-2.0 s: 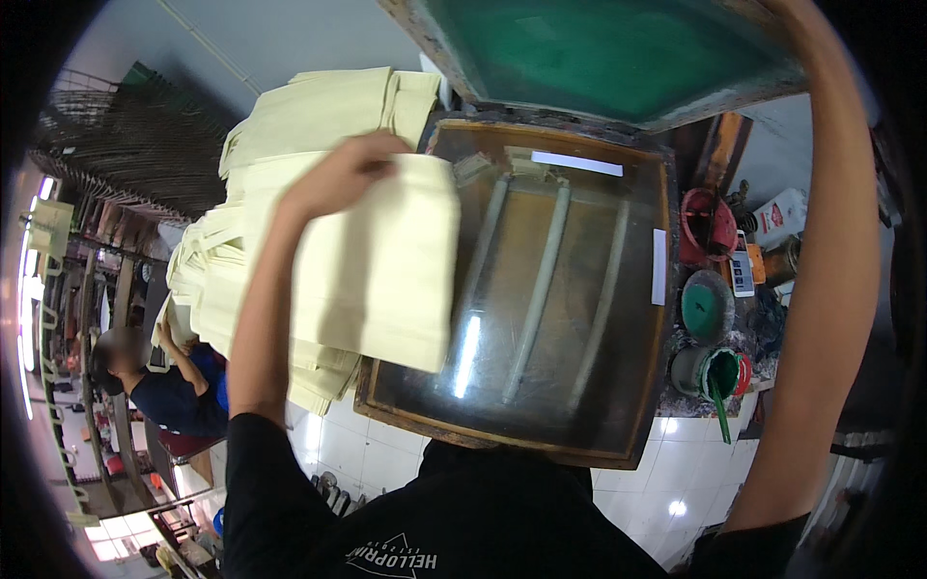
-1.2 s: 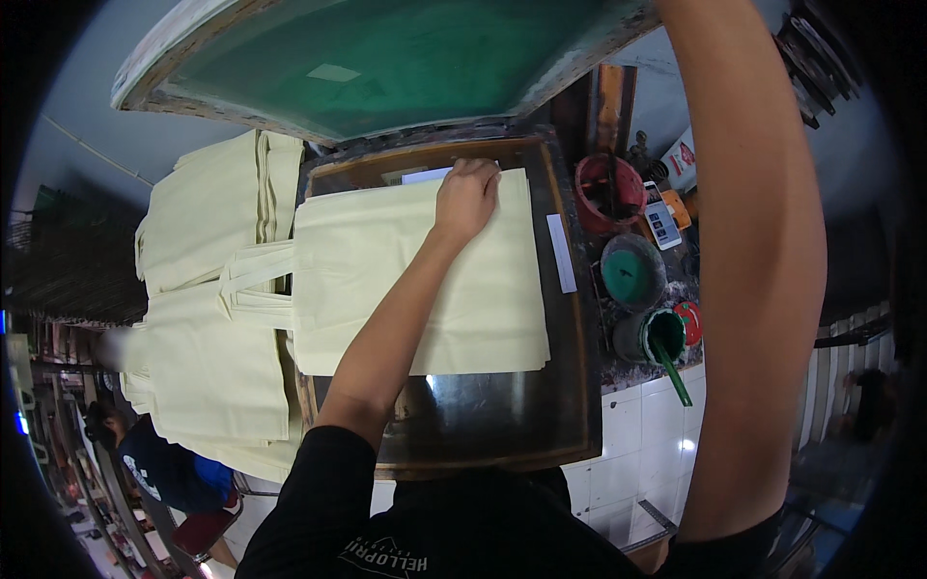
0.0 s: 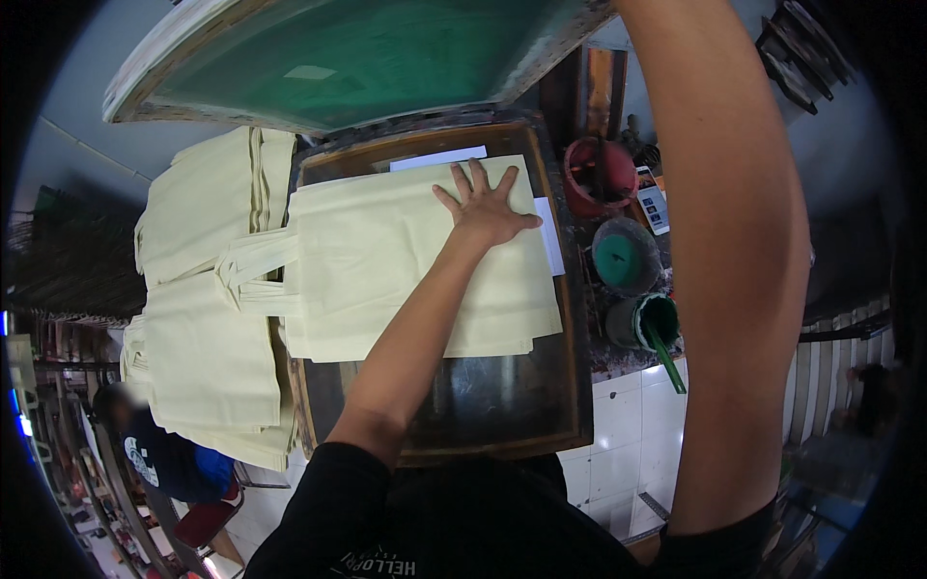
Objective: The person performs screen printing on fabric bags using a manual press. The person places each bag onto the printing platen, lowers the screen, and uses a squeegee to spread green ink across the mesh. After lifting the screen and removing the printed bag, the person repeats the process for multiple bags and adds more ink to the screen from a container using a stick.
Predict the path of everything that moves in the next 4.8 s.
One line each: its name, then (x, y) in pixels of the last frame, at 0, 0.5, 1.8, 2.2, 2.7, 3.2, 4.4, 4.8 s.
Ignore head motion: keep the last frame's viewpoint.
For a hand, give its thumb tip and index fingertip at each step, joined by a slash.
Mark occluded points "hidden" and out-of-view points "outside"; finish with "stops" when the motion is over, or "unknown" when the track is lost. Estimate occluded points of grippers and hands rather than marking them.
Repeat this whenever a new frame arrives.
green mesh printing screen frame: (369, 58) (366, 72) (430, 254) (419, 252) (419, 252) (419, 252) (321, 113) (368, 57)
metal-handled squeegee: hidden hidden (409, 217) (405, 137) (400, 174) (407, 274) (278, 34) hidden
cream fabric tote bag: (423, 263) (422, 260) (301, 281) (301, 281) (301, 281) (301, 281) (420, 263) (380, 268)
left hand: (540, 225)/(508, 170) (535, 209)/(497, 148) (438, 400)/(447, 408) (418, 388)/(441, 380) (369, 186)/(366, 178) (373, 283)/(369, 273) (331, 297)/(301, 277) (250, 289)/(243, 294)
right hand: outside outside (425, 228)/(444, 207) (418, 146)/(443, 123) (415, 189)/(457, 164) (430, 286)/(469, 259) outside outside

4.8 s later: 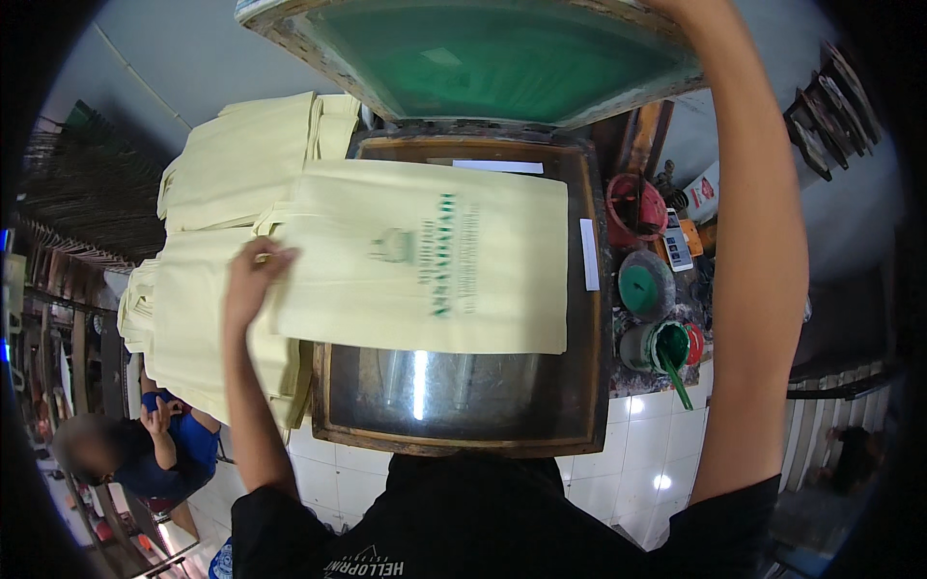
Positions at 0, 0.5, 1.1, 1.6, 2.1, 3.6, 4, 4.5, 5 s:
green mesh printing screen frame: (485, 58) (470, 57) (473, 59) (478, 57) (482, 56) (468, 242) (470, 247) (478, 248) (470, 247)
metal-handled squeegee: hidden hidden hidden hidden hidden (452, 310) (466, 357) (460, 190) (462, 154)
cream fabric tote bag: (423, 258) (213, 322) (213, 322) (213, 322) hidden hidden hidden hidden hidden
cream fabric tote bag: hidden (437, 262) (442, 270) (447, 263) (448, 266) (337, 258) stops
left hand: (284, 256)/(274, 261) (446, 296)/(435, 245) (431, 231)/(431, 215) (451, 218)/(457, 201) (570, 238)/(550, 186) (449, 384)/(458, 387) (458, 388)/(463, 399) (454, 394)/(462, 397) (447, 232)/(442, 213)
right hand: outside outside outside outside outside (498, 331)/(503, 310) (510, 356)/(520, 350) (483, 199)/(495, 187) (468, 168)/(502, 155)

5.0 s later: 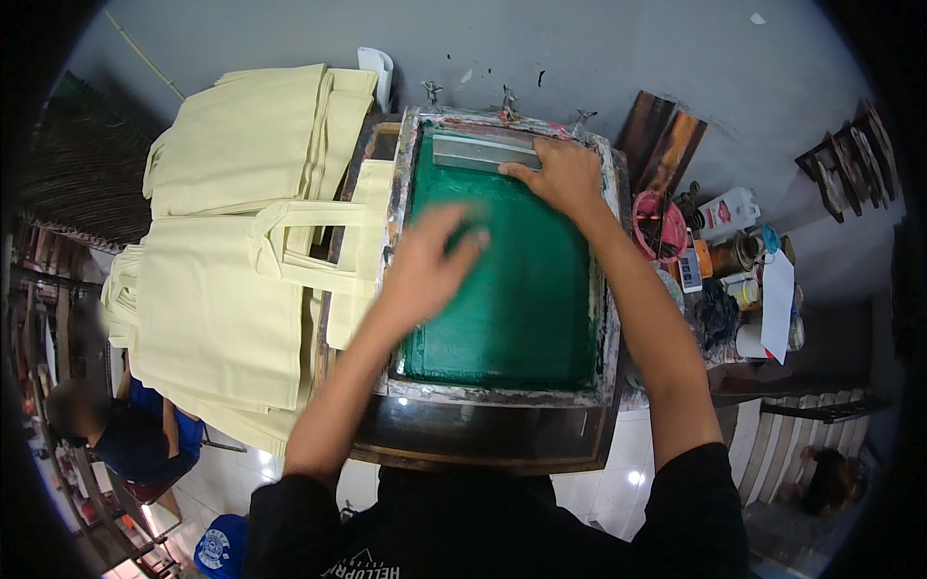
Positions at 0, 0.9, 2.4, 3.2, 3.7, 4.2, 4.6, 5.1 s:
green mesh printing screen frame: (504, 258) (504, 258) (533, 56) (535, 60) (525, 58) (516, 55) (522, 73) (505, 251)
metal-handled squeegee: (500, 152) (477, 337) hidden hidden hidden hidden outside (492, 339)
cream fabric tote bag: (359, 249) (359, 249) (262, 292) (255, 436) (255, 436) hidden hidden hidden
cream fabric tote bag: hidden hidden (520, 308) (497, 280) (487, 272) (481, 265) (469, 262) (353, 258)
left hand: (486, 246)/(482, 222) (441, 341)/(437, 329) (161, 273)/(147, 270) (483, 255)/(493, 240) (594, 251)/(579, 200) (598, 250)/(581, 196) (608, 235)/(579, 178) (476, 403)/(482, 407)
right hand: (506, 169)/(542, 159) (500, 347)/(537, 336) outside outside outside outside outside/(703, 12) (522, 352)/(538, 345)

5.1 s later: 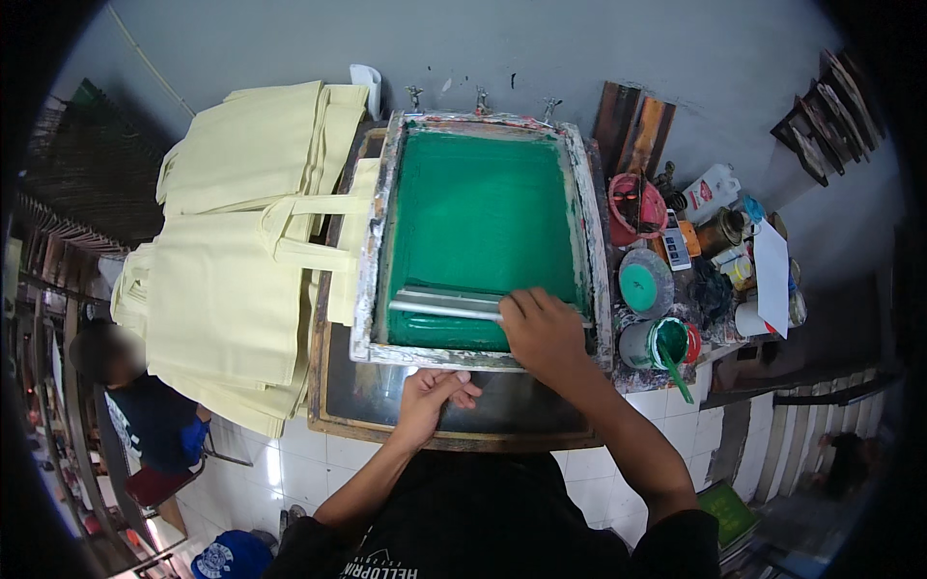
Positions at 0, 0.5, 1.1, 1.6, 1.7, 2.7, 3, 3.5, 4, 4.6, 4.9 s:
green mesh printing screen frame: (482, 232) (481, 234) (477, 242) (477, 242) (477, 242) (482, 233) (459, 195) (487, 50) (505, 52) (519, 54) (519, 54)
metal-handled squeegee: (471, 304) (458, 326) (472, 137) (468, 174) (468, 194) (469, 341) (467, 157) outside hidden hidden hidden
cream fabric tote bag: (345, 243) (345, 243) (345, 243) (345, 243) (345, 243) (345, 243) (456, 304) (457, 249) (226, 295) stops
left hand: (462, 375)/(470, 381) (466, 380)/(471, 388) (453, 385)/(473, 385) (440, 173)/(436, 160) (440, 194)/(434, 183) (408, 366)/(358, 299) (307, 262)/(303, 234) (340, 248)/(325, 247) (405, 226)/(400, 205) (508, 213)/(511, 210) (534, 215)/(533, 200)
right hand: (500, 315)/(515, 307) (481, 332)/(498, 329) (487, 145)/(509, 138) (477, 187)/(515, 176) (479, 207)/(516, 194) (517, 352)/(518, 333) (566, 189)/(578, 167) outside outside stops

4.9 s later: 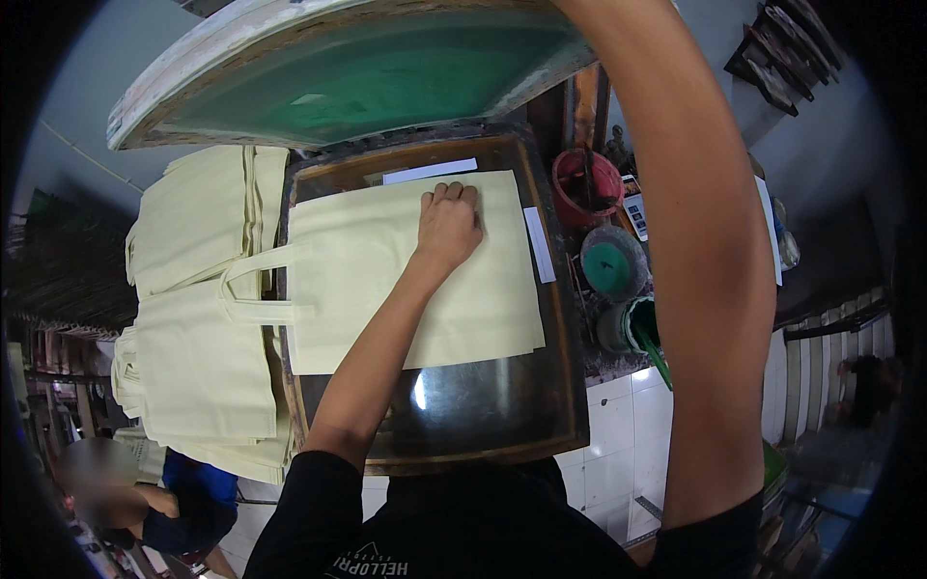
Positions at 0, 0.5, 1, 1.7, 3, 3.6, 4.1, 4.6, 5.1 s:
green mesh printing screen frame: (369, 75) (373, 79) (370, 87) (393, 244) (416, 262) (416, 262) (416, 262) (416, 262) (347, 169)
metal-handled squeegee: hidden outside (259, 112) (370, 270) (392, 150) (392, 191) (406, 305) (423, 363) (296, 87)
cream fabric tote bag: (414, 275) (414, 275) hidden hidden (295, 288) (295, 288) (295, 288) (295, 288) (400, 283)
left hand: (476, 219)/(473, 203) (528, 226)/(499, 179) unknown
right hand: outside outside outside (438, 290)/(440, 261) (406, 150)/(428, 142) (404, 200)/(444, 180) (426, 314)/(464, 293) (468, 371)/(468, 360) (383, 74)/(416, 47)

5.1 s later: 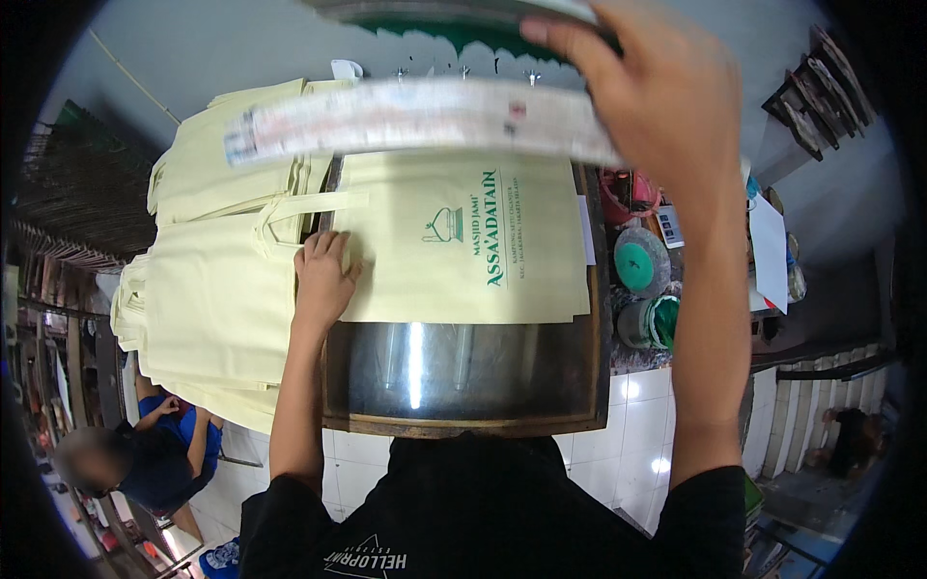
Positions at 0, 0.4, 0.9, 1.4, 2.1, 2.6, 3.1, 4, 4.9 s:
green mesh printing screen frame: (442, 119) (467, 51) stops
cream fabric tote bag: (461, 239) (458, 236) (241, 285) (230, 304) (230, 304) (230, 304) (230, 304) hidden hidden
cream fabric tote bag: hidden hidden (468, 229) (482, 232) (488, 228) (504, 228) (455, 239) (484, 234) (496, 229)
left hand: (361, 261)/(346, 233) (343, 254)/(341, 239) (160, 261)/(138, 246) (567, 211)/(541, 166) (574, 207)/(541, 162) (574, 184)/(526, 140) (278, 234)/(252, 238) (553, 203)/(527, 160) (573, 212)/(543, 163)
right hand: (558, 38)/(579, 29) outside outside outside outside outside outside outside outside

